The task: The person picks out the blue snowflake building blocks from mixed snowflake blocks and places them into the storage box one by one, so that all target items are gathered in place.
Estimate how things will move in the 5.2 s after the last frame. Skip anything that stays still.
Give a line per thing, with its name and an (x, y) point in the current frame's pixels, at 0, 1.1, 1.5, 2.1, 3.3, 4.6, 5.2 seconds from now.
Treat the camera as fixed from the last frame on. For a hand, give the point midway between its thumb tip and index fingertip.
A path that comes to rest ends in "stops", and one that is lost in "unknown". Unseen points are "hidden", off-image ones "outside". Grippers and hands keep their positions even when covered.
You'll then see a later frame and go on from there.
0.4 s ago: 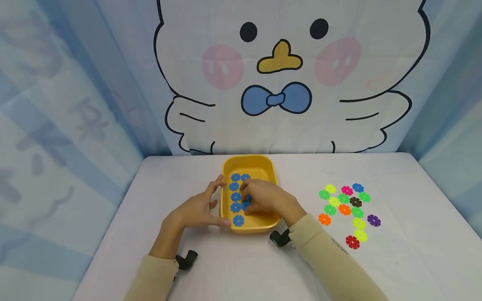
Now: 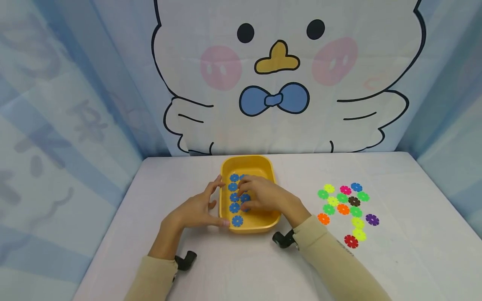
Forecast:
right hand: (241, 202) (248, 199) (267, 196) (297, 190) (339, 182) (355, 186) (357, 186)

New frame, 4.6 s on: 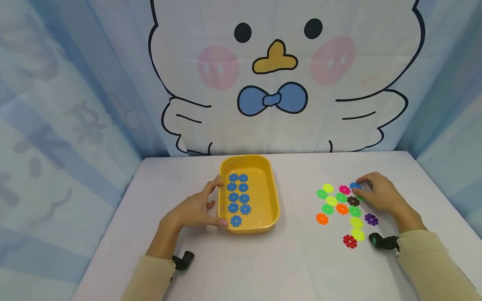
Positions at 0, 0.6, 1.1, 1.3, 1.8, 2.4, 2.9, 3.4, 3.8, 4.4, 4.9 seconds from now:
blue snowflake block: (355, 186) (356, 187) (356, 185) (356, 186) (350, 183) (333, 181) (318, 182) (303, 181) (288, 178) (267, 182) (248, 194)
right hand: (354, 185) (356, 186) (351, 185) (352, 187) (347, 182) (331, 183) (315, 184) (300, 184) (284, 181) (264, 185) (247, 196)

